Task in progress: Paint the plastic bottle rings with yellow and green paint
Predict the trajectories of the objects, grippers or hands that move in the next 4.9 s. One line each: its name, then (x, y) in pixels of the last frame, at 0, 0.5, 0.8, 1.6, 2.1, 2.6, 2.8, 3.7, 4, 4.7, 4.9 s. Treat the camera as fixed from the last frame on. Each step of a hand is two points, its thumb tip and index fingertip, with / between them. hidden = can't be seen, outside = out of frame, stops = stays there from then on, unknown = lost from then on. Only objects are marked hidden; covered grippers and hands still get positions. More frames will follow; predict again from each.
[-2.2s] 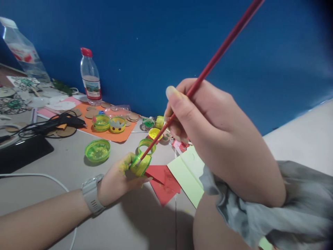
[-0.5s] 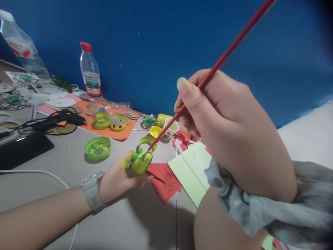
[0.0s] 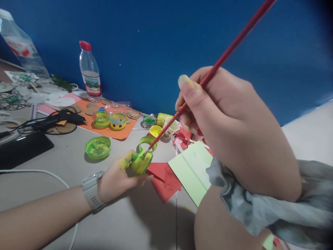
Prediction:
red paintbrush: (208, 78) (207, 77) (217, 76) (224, 75) (214, 77) (203, 80) (202, 81) stops
green plastic bottle ring with yellow paint: (142, 162) (142, 162) (139, 162) (135, 153) (136, 158) (141, 160) stops
left hand: (149, 173)/(144, 163) (150, 174)/(145, 164) (147, 173)/(142, 164) (146, 161)/(142, 152) (149, 167)/(142, 155) (156, 170)/(149, 160) (158, 170)/(151, 159) (158, 170)/(148, 160) (157, 174)/(148, 160) (155, 172)/(147, 163) (154, 171)/(146, 162)
right hand: (184, 80)/(183, 107) (185, 80)/(185, 105) (194, 74)/(192, 102) (208, 70)/(190, 96) (191, 76)/(187, 110) (173, 83)/(184, 115) (176, 88)/(188, 117) (174, 88)/(188, 114) (173, 87)/(181, 113) (177, 89)/(180, 113) (178, 88)/(181, 112)

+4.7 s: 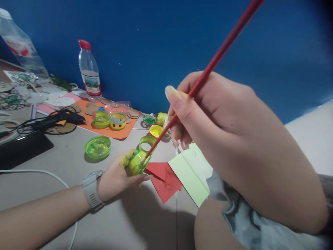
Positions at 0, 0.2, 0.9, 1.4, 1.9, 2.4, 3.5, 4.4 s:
red paintbrush: (197, 87) (198, 87) (200, 85) (203, 84) (202, 84) (203, 84) (204, 82) (204, 81)
left hand: (152, 175)/(144, 165) (151, 174)/(144, 164) (146, 175)/(141, 163) stops
right hand: (171, 93)/(175, 118) (173, 92)/(176, 117) (175, 90)/(178, 121) (176, 88)/(180, 119) (177, 86)/(179, 115) (176, 87)/(179, 116) (179, 81)/(182, 112) (179, 80)/(182, 111)

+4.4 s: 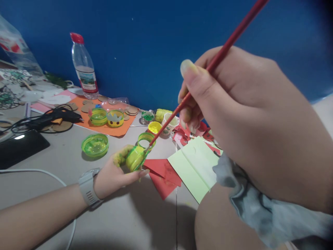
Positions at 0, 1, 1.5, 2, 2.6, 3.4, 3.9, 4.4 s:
red paintbrush: (214, 63) (215, 62) (216, 64) (214, 64) (213, 65) (210, 68) (207, 69) (206, 70)
left hand: (146, 170)/(141, 156) (145, 172)/(139, 160) (146, 172)/(140, 160) (146, 172)/(141, 159) (147, 174)/(142, 159) (148, 175)/(141, 163) stops
right hand: (186, 65)/(188, 100) (190, 63)/(191, 99) (190, 66)/(189, 100) (188, 67)/(189, 103) (190, 64)/(189, 102) (187, 71)/(188, 103) (187, 72)/(187, 102) (183, 76)/(186, 104)

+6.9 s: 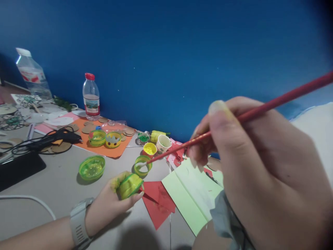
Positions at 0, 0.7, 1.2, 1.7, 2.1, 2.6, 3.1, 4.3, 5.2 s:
red paintbrush: (247, 116) (162, 126) (162, 129) (168, 128) (170, 126) (172, 124) stops
right hand: (216, 108)/(203, 138) (142, 131)/(151, 149) (144, 134)/(151, 148) (150, 135)/(154, 147) (154, 130)/(158, 146) (154, 125)/(159, 142) (155, 125)/(160, 142) (155, 123)/(162, 143) (157, 122)/(162, 140)

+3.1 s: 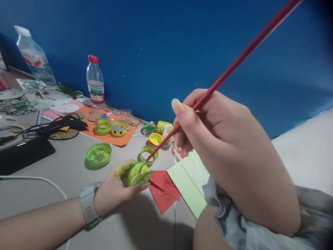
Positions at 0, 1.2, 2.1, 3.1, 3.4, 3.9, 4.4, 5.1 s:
red paintbrush: (200, 103) (200, 102) (199, 101) (194, 101) (194, 100) (191, 100) (194, 106) (199, 115)
left hand: (148, 181)/(145, 171) (149, 183)/(146, 171) (150, 183)/(146, 171) (150, 183)/(143, 175) (149, 185)/(143, 177) (148, 189)/(143, 176) (150, 191)/(145, 173) (152, 195)/(145, 177)
right hand: (176, 104)/(180, 126) (177, 102)/(183, 127) (179, 101)/(182, 123) (171, 102)/(180, 124) (171, 101)/(179, 124) (182, 101)/(188, 124) unknown

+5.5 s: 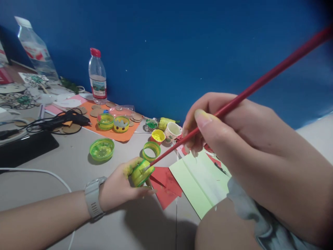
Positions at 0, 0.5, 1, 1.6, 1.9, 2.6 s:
red paintbrush: (224, 111) (233, 113) (240, 112) (239, 109) (239, 109) (233, 106)
left hand: (154, 190)/(148, 173) (153, 192)/(147, 173) (150, 195)/(147, 173) (148, 195)/(147, 174) stops
right hand: (198, 115)/(191, 135) (207, 114)/(195, 134) (213, 114)/(199, 134) (211, 114)/(199, 132) (214, 114)/(201, 131) (210, 113)/(199, 133)

